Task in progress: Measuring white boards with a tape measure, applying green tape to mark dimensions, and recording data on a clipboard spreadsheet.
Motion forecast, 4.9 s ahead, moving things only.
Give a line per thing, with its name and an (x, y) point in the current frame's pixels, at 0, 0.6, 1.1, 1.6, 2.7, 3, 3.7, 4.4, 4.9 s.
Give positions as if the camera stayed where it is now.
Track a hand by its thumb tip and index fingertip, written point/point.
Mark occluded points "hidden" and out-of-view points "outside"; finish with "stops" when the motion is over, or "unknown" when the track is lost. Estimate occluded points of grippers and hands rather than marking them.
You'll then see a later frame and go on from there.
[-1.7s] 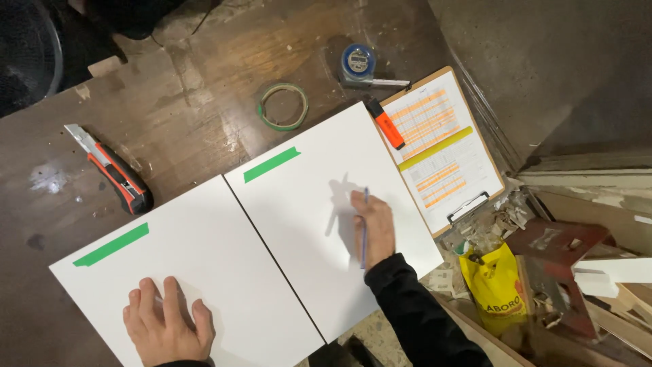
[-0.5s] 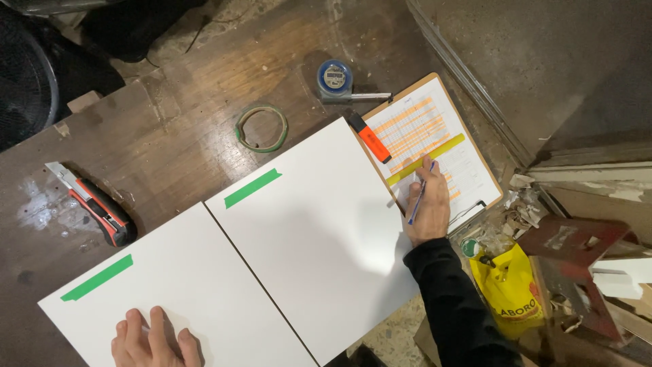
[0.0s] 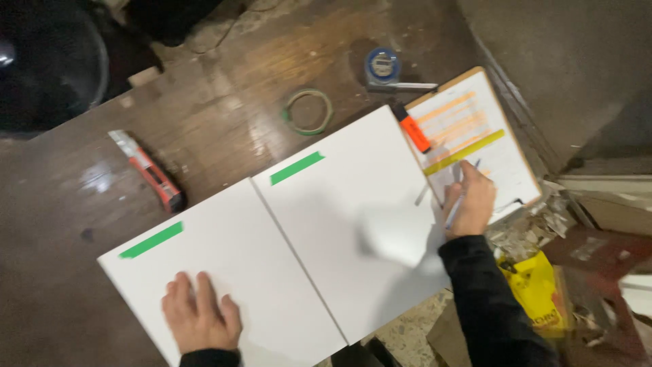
blue ballpoint pen: (461, 196) (183, 248) (172, 249) (163, 265) stops
left hand: (225, 299)/(202, 277) (219, 305)/(191, 282) (44, 278)/(6, 266) (59, 279)/outside (68, 281)/(17, 262) stops
right hand: (461, 182)/(469, 160) (152, 248)/(154, 245) (143, 243)/(148, 239) (134, 256)/(140, 250) (138, 255)/(145, 250) (139, 255)/(146, 250) (141, 253)/(146, 250) stops

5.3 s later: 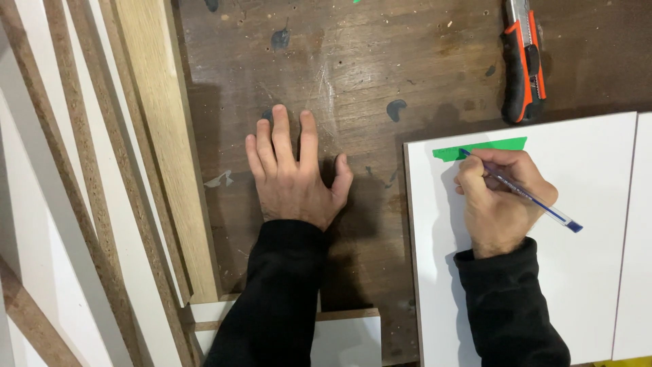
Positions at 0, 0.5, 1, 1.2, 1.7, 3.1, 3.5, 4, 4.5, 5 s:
blue ballpoint pen: (521, 190) (520, 190) (535, 193) (534, 193) (527, 190) (525, 191) (527, 191) (527, 191) (529, 193) (538, 195)
right hand: (474, 155)/(475, 157) (474, 154)/(476, 156) (486, 157)/(489, 160) (481, 160)/(488, 158) (478, 157)/(482, 159) (479, 156)/(483, 156) (479, 157)/(484, 157) (481, 154)/(484, 155) (484, 157)/(485, 162) (493, 156)/(494, 163)

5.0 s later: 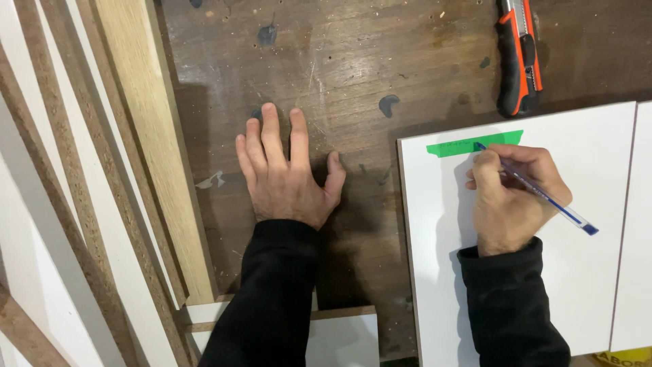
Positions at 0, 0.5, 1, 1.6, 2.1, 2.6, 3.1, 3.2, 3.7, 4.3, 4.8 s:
blue ballpoint pen: (536, 189) (551, 185) (539, 183) (541, 184) (547, 182) (549, 182) (527, 197) (521, 196) (511, 194) (516, 196) outside
right hand: (490, 150)/(491, 157) (501, 152)/(503, 159) (491, 150)/(492, 155) (494, 149)/(495, 155) (500, 148)/(499, 155) (500, 148)/(501, 155) (477, 162)/(482, 161) (472, 163)/(478, 165) (460, 162)/(466, 164) (465, 162)/(469, 164) outside/(642, 186)

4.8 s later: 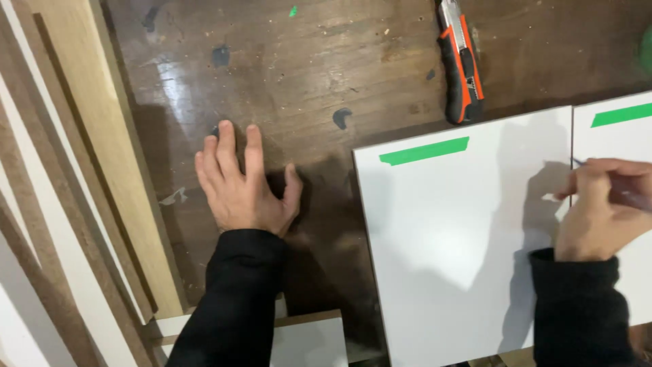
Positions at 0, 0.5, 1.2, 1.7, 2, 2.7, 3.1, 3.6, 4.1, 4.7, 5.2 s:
blue ballpoint pen: (621, 190) outside outside outside outside outside outside outside outside outside outside
left hand: (288, 167)/(252, 128) (287, 166)/(243, 133) (288, 161)/(253, 138) (286, 164)/(253, 137) (283, 165)/(250, 138) (517, 192)/(513, 152) stops
right hand: (595, 179)/(586, 179) (594, 123)/(596, 123) (612, 117)/(614, 120) (620, 120)/(622, 116) (619, 117)/(621, 119) (615, 110)/(622, 110) (619, 111)/(625, 107) (619, 109)/(627, 106) (624, 105)/(627, 104) (622, 105)/(629, 105) (630, 103)/(635, 103)

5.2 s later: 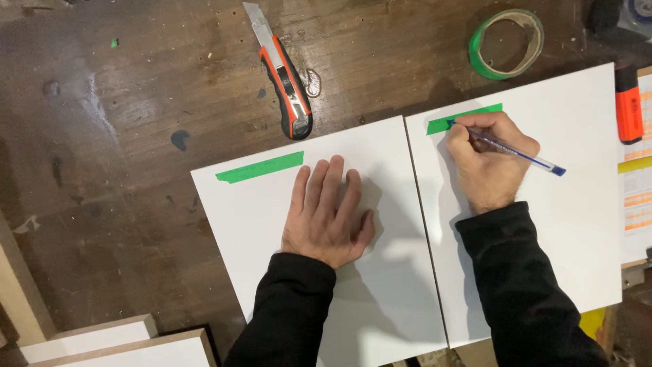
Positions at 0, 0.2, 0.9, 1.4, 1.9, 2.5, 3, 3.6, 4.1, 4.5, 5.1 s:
blue ballpoint pen: (506, 147) (508, 147) (510, 146) (514, 146) (518, 146) (520, 145) (522, 146) (534, 144) (532, 142) (532, 143) (537, 144)
right hand: (455, 125)/(459, 125) (458, 127)/(462, 126) (463, 125)/(465, 126) (467, 122)/(470, 125) (468, 126)/(472, 126) (470, 122)/(473, 124) (474, 122)/(476, 125) (486, 119)/(488, 121) (483, 120)/(484, 125) (485, 121)/(487, 125) (491, 119)/(492, 126)

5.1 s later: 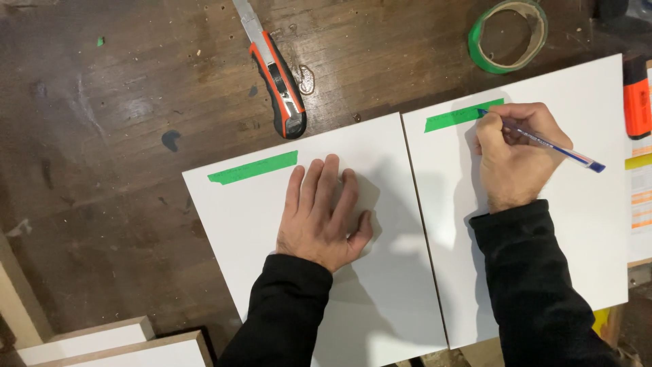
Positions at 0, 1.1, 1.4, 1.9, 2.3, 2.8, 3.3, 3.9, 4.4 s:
blue ballpoint pen: (541, 140) (532, 152) (518, 152) (517, 150) (517, 149) (537, 141) (428, 219) (365, 245) (393, 249)
white board with green tape: (527, 203) (527, 203) (527, 203) (527, 203) (527, 203) (527, 203) (527, 203) (527, 203) (507, 200)
left hand: (362, 213)/(347, 174) (362, 213)/(347, 172) (363, 213)/(348, 175) (361, 211)/(346, 173) (362, 213)/(346, 175) (361, 214)/(345, 176) (362, 223)/(344, 181) (425, 320)/(396, 295) (400, 283)/(392, 288)
right hand: (492, 114)/(493, 121) (485, 126)/(485, 132) (466, 127)/(471, 132) (468, 125)/(471, 126) (467, 127)/(471, 129) (480, 119)/(482, 128) (409, 246)/(439, 260) (592, 296)/outside (587, 262)/(616, 254)

